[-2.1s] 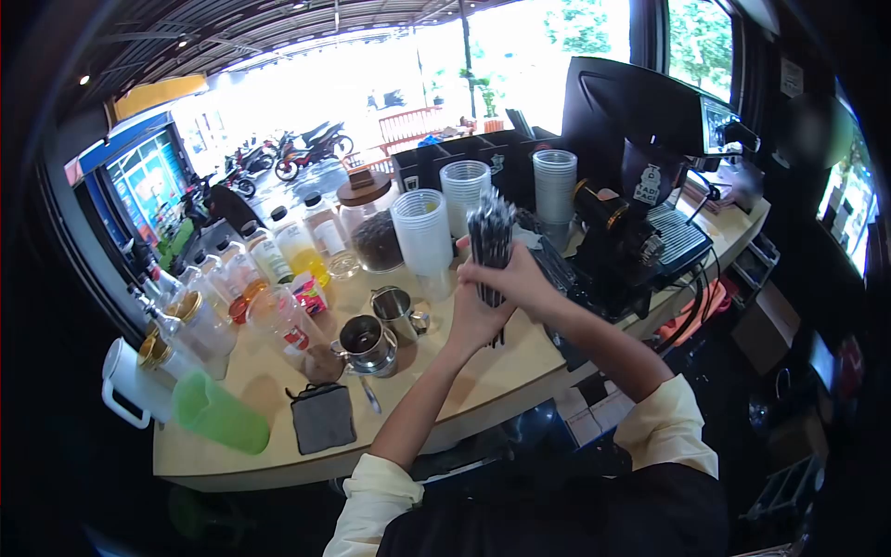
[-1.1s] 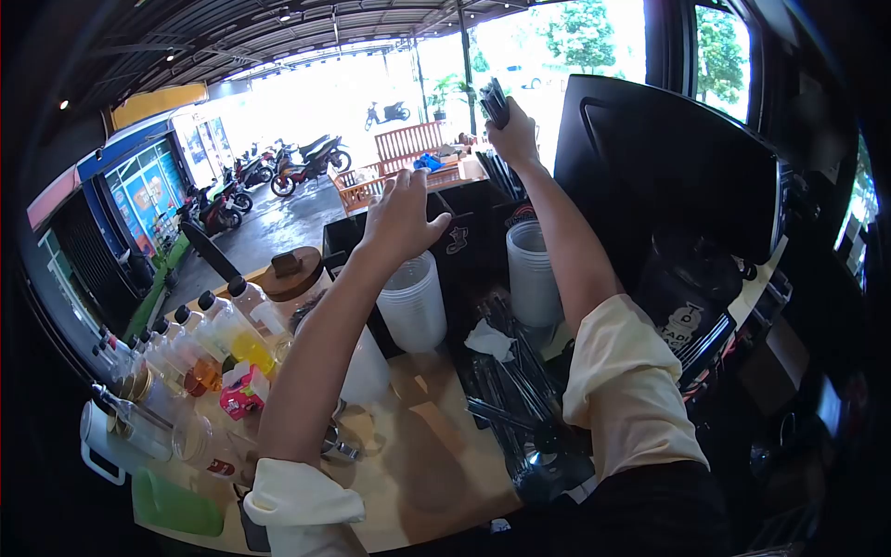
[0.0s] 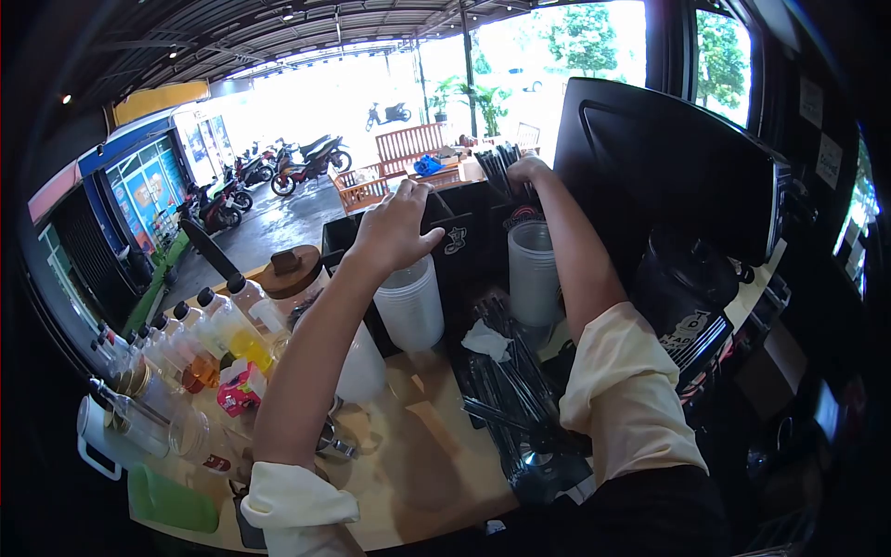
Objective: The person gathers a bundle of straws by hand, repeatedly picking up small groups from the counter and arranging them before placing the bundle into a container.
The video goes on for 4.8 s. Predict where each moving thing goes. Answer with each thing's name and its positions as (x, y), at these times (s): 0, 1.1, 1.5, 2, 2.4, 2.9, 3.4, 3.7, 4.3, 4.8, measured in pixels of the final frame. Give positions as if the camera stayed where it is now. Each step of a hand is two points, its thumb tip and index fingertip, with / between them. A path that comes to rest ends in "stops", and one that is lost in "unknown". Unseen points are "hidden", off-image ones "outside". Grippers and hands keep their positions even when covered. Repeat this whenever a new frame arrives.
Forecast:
bundle of wrapped black straws: hidden hidden hidden (491, 408) (502, 384) (478, 383) (470, 390) (470, 381) (487, 365) (501, 376)
left hand: (438, 228)/(421, 183) (445, 308)/(429, 252) (449, 441)/(446, 425) (489, 448)/(486, 437) (495, 424)/(486, 421) (499, 400)/(488, 402) (503, 401)/(498, 394) (508, 396)/(496, 384) (517, 384)/(495, 360) (523, 387)/(505, 360)
right hand: (519, 189)/(516, 185) (447, 203)/(462, 143) (481, 412)/(474, 387) (510, 412)/(507, 396) (509, 387)/(516, 377) (492, 393)/(501, 385) (488, 382)/(491, 372) (469, 379)/(466, 368) (481, 368)/(485, 344) (500, 384)/(501, 358)

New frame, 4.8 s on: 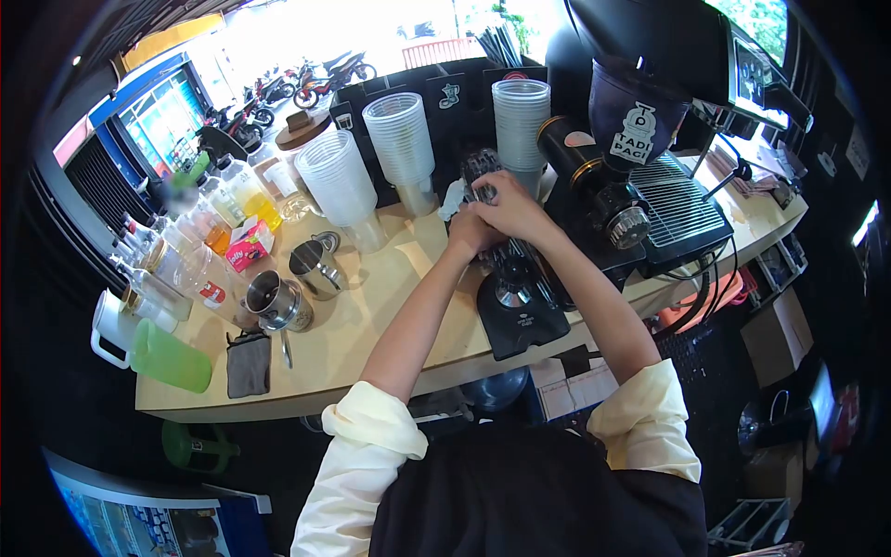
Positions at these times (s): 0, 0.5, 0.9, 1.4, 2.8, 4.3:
bundle of wrapped black straws: (482, 212) (452, 210) (439, 213) (393, 210) (368, 252) (328, 240)
left hand: (507, 232)/(492, 208) (468, 195)/(473, 204) (452, 196)/(452, 206) (416, 235)/(413, 229) (388, 240)/(400, 243) (353, 221)/(343, 216)
right hand: (473, 203)/(478, 184) (485, 204)/(492, 183) (473, 204)/(482, 184) (375, 225)/(402, 180) (363, 273)/(365, 232) (385, 198)/(388, 191)

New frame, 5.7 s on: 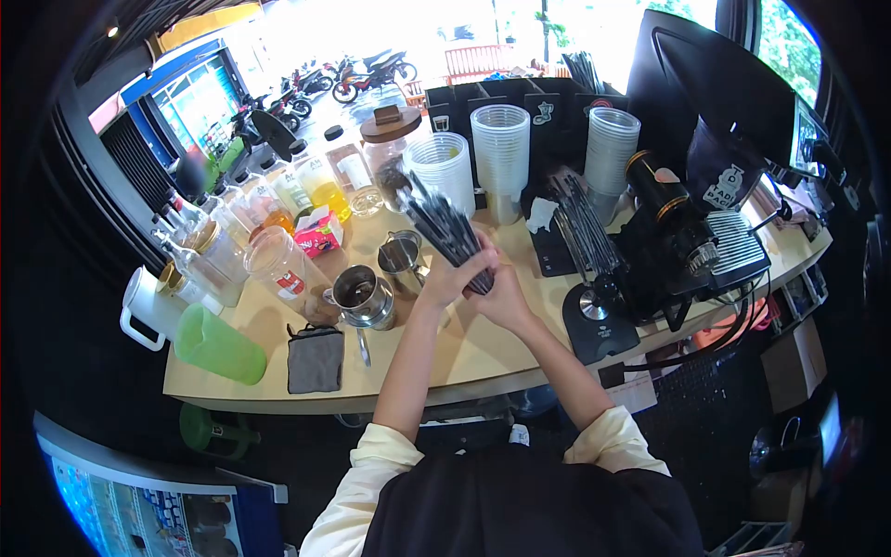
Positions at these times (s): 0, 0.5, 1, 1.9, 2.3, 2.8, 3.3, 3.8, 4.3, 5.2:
bundle of wrapped black straws: (450, 237) (447, 240) (457, 247) (481, 255) (504, 254) (509, 255) (511, 254) (525, 217) (598, 16) (586, 35)
left hand: (493, 248)/(486, 242) (486, 234)/(476, 242) (487, 253)/(479, 261) (508, 273)/(499, 277) (519, 275)/(522, 270) (507, 271)/(518, 268) (515, 268)/(526, 268) (556, 253)/(536, 211) (567, 114)/(540, 80) (548, 89)/(537, 67)
right hand: (462, 283)/(466, 258) (501, 250)/(474, 251) (494, 257)/(479, 254) (482, 244)/(496, 180) (493, 242)/(477, 227) (508, 245)/(481, 228) (503, 248)/(482, 219) (497, 223)/(496, 200) (583, 7)/(594, 7) (572, 27)/(579, 30)

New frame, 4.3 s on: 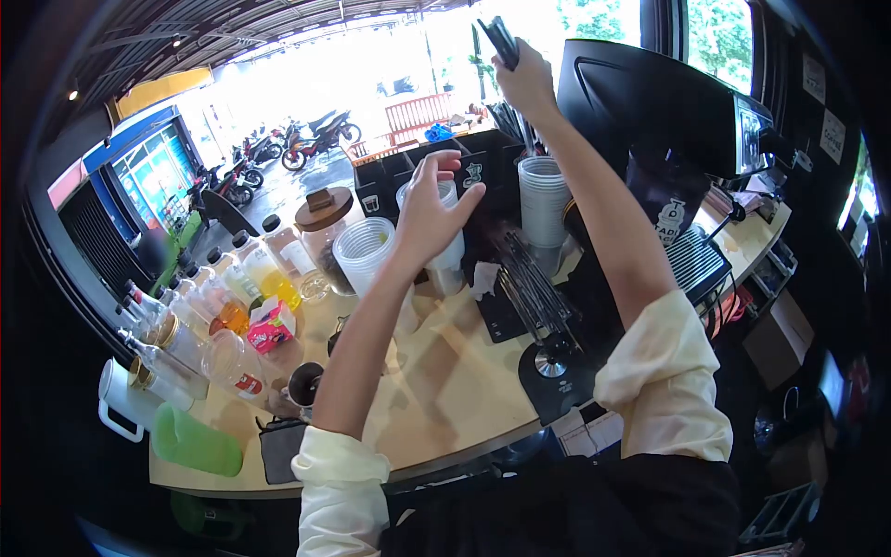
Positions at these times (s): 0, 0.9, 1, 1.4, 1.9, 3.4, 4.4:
bundle of wrapped black straws: (511, 63) (508, 80) (519, 88) (520, 117) hidden hidden hidden
left hand: (484, 186)/(454, 151) (468, 154)/(454, 131) (468, 155)/(454, 132) (471, 157)/(458, 134) (466, 152)/(452, 128) (471, 234)/(458, 198) (468, 340)/(458, 308)
right hand: (495, 57)/(507, 53) (492, 76)/(499, 77) (503, 83)/(509, 86) (522, 123)/(523, 123) (488, 78)/(510, 51) (436, 143)/(444, 139) (529, 298)/(534, 253)

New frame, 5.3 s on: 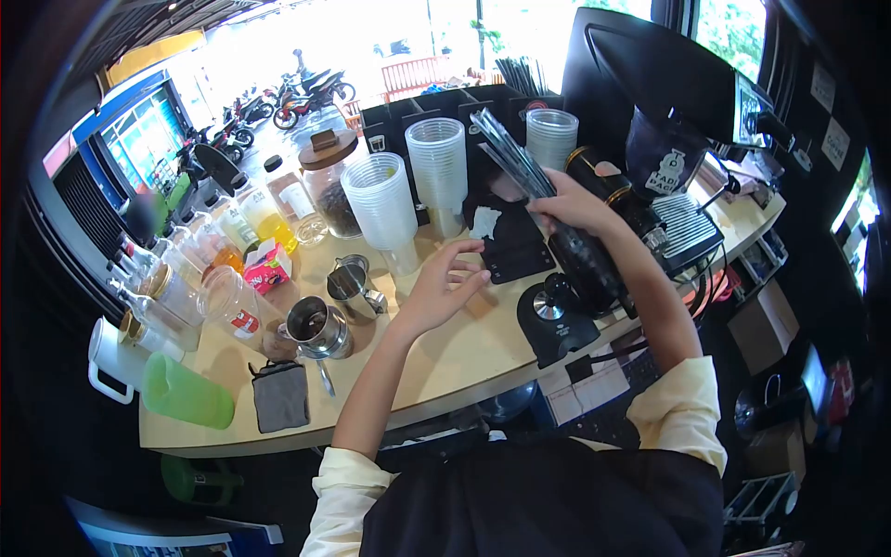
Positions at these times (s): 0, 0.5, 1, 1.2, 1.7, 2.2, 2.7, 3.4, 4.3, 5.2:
bundle of wrapped black straws: (532, 181) (458, 230) (426, 291) (409, 266) (405, 272) (410, 286) (411, 282) (412, 287) (425, 287) (535, 51)
left hand: (485, 273)/(481, 241) (429, 271)/(401, 235) (446, 301)/(438, 282) (429, 269)/(437, 279) (424, 288)/(433, 284) (430, 301)/(435, 289) (433, 295)/(425, 314) (437, 301)/(427, 313) (456, 302)/(447, 309) (517, 98)/(500, 75)
right hand: (536, 210)/(530, 194) (427, 246)/(432, 230) (413, 315)/(414, 289) (412, 319)/(416, 296) (413, 335)/(414, 328) (415, 338)/(413, 333) (442, 295)/(436, 265) (386, 257)/(413, 187) (404, 283)/(403, 218) (518, 21)/(525, 27)

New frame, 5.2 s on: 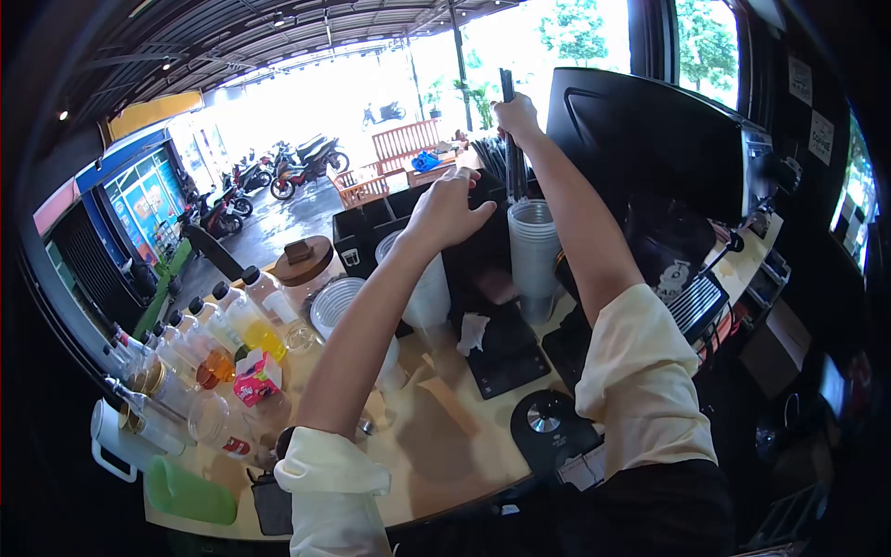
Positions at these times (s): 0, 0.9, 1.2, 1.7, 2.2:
left hand: (492, 203)/(471, 174) (492, 163)/(478, 141) (503, 123)/(482, 103) (501, 135)/(494, 128) (480, 140)/(470, 122)
right hand: (489, 98)/(497, 104) (489, 136)/(501, 137) (484, 154)/(504, 160) (501, 151)/(542, 132) (471, 152)/(512, 121)

